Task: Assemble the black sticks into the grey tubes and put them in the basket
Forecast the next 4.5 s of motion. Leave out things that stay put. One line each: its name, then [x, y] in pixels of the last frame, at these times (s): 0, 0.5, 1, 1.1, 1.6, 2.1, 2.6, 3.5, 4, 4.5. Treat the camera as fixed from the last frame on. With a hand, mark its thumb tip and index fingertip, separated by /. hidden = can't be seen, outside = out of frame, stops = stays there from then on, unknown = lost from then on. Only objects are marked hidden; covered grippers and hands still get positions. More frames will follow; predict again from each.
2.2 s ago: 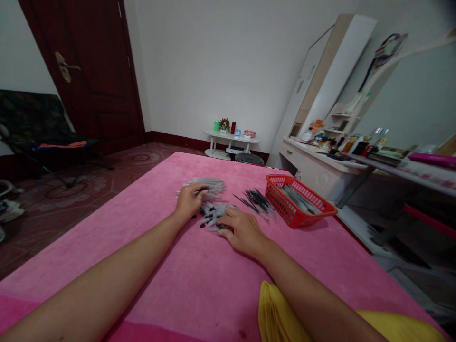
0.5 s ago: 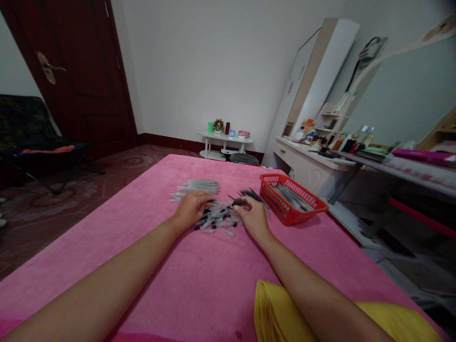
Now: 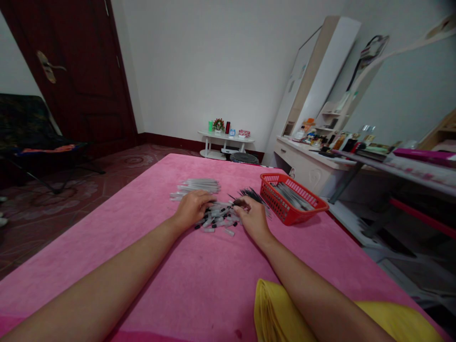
grey pen tube: [212, 201] [215, 202] [215, 202] [215, 202] [215, 202] [215, 202] [214, 201] [211, 201] [196, 179] [202, 185]
small black pen tip: [233, 206] [234, 203] hidden hidden hidden hidden [231, 204] [206, 182] [191, 169] [194, 175]
left hand: [212, 204]/[218, 201] [212, 202]/[217, 201] [213, 204]/[218, 202] [213, 204]/[217, 202] [214, 205]/[218, 204] [214, 205]/[218, 204] [209, 202]/[215, 200] [211, 204]/[216, 203] [208, 188]/[203, 184] [214, 191]/[210, 187]
right hand: [236, 207]/[233, 205] [237, 201]/[237, 205] [236, 203]/[236, 211] [236, 203]/[236, 211] [236, 203]/[237, 213] [235, 205]/[236, 211] [232, 209]/[233, 206] [233, 208]/[234, 213] [232, 235]/[232, 231] [229, 218]/[231, 215]

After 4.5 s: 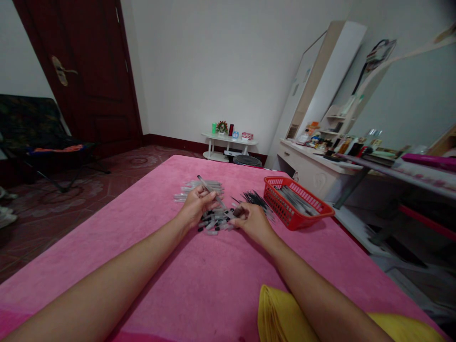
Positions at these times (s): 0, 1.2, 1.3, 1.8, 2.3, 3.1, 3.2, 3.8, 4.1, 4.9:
grey pen tube: [206, 187] [214, 196] [213, 196] [220, 200] [227, 195] [289, 195] hidden hidden hidden hidden
grey pen tube: hidden hidden hidden hidden hidden hidden hidden hidden [205, 198] [214, 202]
small black pen tip: [199, 177] [199, 183] [198, 183] [203, 184] [211, 180] hidden hidden hidden hidden hidden
clear pen cap: [232, 221] [234, 213] [235, 214] [235, 217] [241, 205] hidden hidden hidden hidden hidden
left hand: [218, 194]/[214, 190] [224, 199]/[214, 193] [225, 199]/[214, 194] [226, 204]/[215, 199] [227, 198]/[223, 197] [202, 202]/[206, 198] [202, 202]/[206, 199] [202, 201]/[207, 200] [202, 200]/[208, 199] [207, 201]/[214, 201]
right hand: [233, 221]/[234, 218] [234, 214]/[235, 214] [233, 214]/[236, 214] [235, 220]/[236, 221] [240, 202]/[245, 211] [288, 188]/[292, 191] [279, 188]/[280, 190] [257, 216]/[258, 214] [255, 210]/[254, 209] [251, 212]/[251, 212]

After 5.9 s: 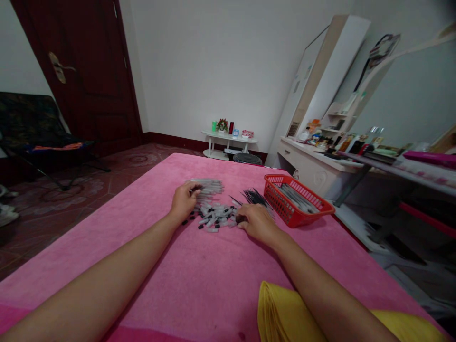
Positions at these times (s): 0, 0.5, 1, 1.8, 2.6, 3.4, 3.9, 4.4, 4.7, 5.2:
grey pen tube: [196, 190] [216, 201] [221, 204] stops
left hand: [199, 191]/[203, 188] [211, 202]/[218, 201] [214, 204]/[222, 204] [217, 206]/[224, 206] stops
right hand: [239, 226]/[237, 222] [241, 211]/[238, 210] [240, 212]/[238, 207] [241, 211]/[238, 209] [239, 205]/[240, 215] [239, 211]/[235, 209] [240, 206]/[240, 213] [239, 206]/[240, 213] [238, 208]/[240, 214] [238, 206]/[241, 217]

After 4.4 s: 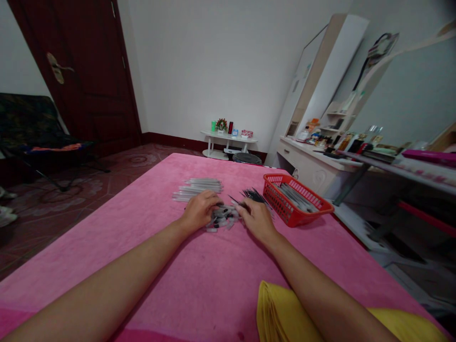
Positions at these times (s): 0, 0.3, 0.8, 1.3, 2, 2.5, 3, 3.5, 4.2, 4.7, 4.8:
grey pen tube: [223, 205] [223, 205] [223, 205] [212, 193] [202, 181] [209, 190] [211, 194] [217, 197] [261, 177] hidden hidden
small black pen tip: hidden hidden hidden [225, 190] [194, 171] [195, 179] [195, 186] [200, 188] hidden hidden hidden
clear pen cap: hidden hidden hidden hidden [232, 222] [237, 207] [237, 204] [236, 208] [268, 186] hidden hidden
left hand: [217, 206]/[223, 206] [218, 207]/[223, 207] [218, 206]/[223, 206] [211, 197]/[216, 195] [212, 186]/[208, 183] [216, 189]/[212, 188] [221, 193]/[216, 192] [227, 199]/[215, 197] [216, 196]/[216, 197] [204, 200]/[207, 199] [203, 200]/[206, 199]
right hand: [238, 206]/[239, 213] [237, 207]/[239, 213] [237, 205]/[240, 217] [232, 214]/[232, 220] [234, 224]/[231, 220] [238, 207]/[235, 205] [239, 206]/[236, 205] [240, 209]/[237, 209] [266, 186]/[266, 195] [277, 186]/[274, 185] [262, 196]/[258, 195]

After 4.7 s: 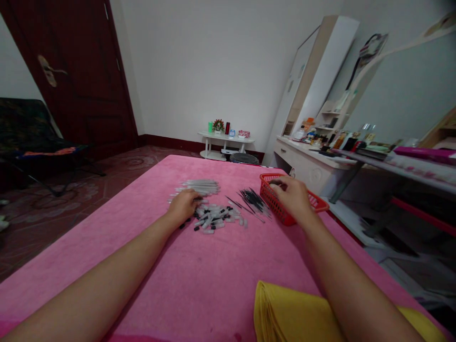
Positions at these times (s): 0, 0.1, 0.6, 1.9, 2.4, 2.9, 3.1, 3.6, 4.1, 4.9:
grey pen tube: hidden hidden [199, 198] [207, 201] [208, 201] [212, 202] [194, 189] [196, 193] [203, 198] [207, 197]
black refill stick: [238, 204] [238, 204] [236, 205] [230, 205] [228, 204] [228, 205] hidden hidden hidden hidden
small black pen tip: hidden hidden hidden hidden hidden hidden hidden hidden [228, 211] [221, 199]
left hand: [200, 202]/[203, 200] [200, 202]/[203, 200] [200, 202]/[202, 200] [202, 202]/[209, 201] [204, 202]/[210, 201] [207, 202]/[214, 201] [198, 191]/[201, 188] [201, 193]/[204, 191] [205, 198]/[209, 196] [207, 200]/[211, 197]
right hand: [272, 186]/[270, 184] [258, 196]/[254, 195] [246, 213]/[245, 209] [250, 207]/[246, 206] [250, 207]/[244, 206] [241, 206]/[238, 202] [240, 208]/[241, 205] [229, 213]/[219, 206] [229, 211]/[226, 208] [222, 200]/[220, 197]

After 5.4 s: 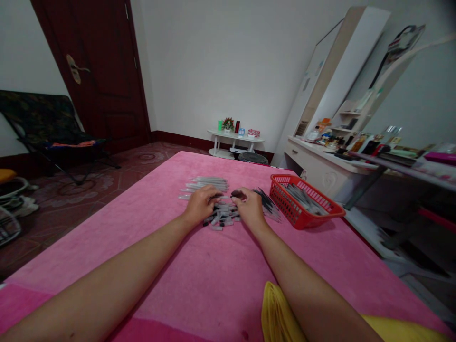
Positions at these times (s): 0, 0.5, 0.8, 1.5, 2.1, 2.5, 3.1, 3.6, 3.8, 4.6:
grey pen tube: [219, 196] [219, 196] [220, 197] [221, 198] [222, 197] [223, 198] [223, 199] [221, 197] [217, 196] [203, 185]
small black pen tip: [232, 198] [231, 198] [231, 199] [231, 199] hidden hidden hidden hidden hidden [192, 172]
left hand: [218, 199]/[224, 197] [219, 199]/[224, 197] [219, 200]/[224, 197] [219, 201]/[225, 198] [219, 200]/[225, 198] [219, 200]/[225, 199] [220, 202]/[227, 200] [219, 199]/[225, 198] [216, 198]/[223, 196] [204, 179]/[198, 175]
right hand: [234, 198]/[230, 195] [234, 199]/[230, 197] [233, 200]/[230, 197] [233, 200]/[230, 199] [232, 197]/[232, 203] [232, 197]/[234, 206] [233, 197]/[235, 209] [231, 199]/[232, 209] [227, 198]/[228, 208] [221, 217]/[220, 214]

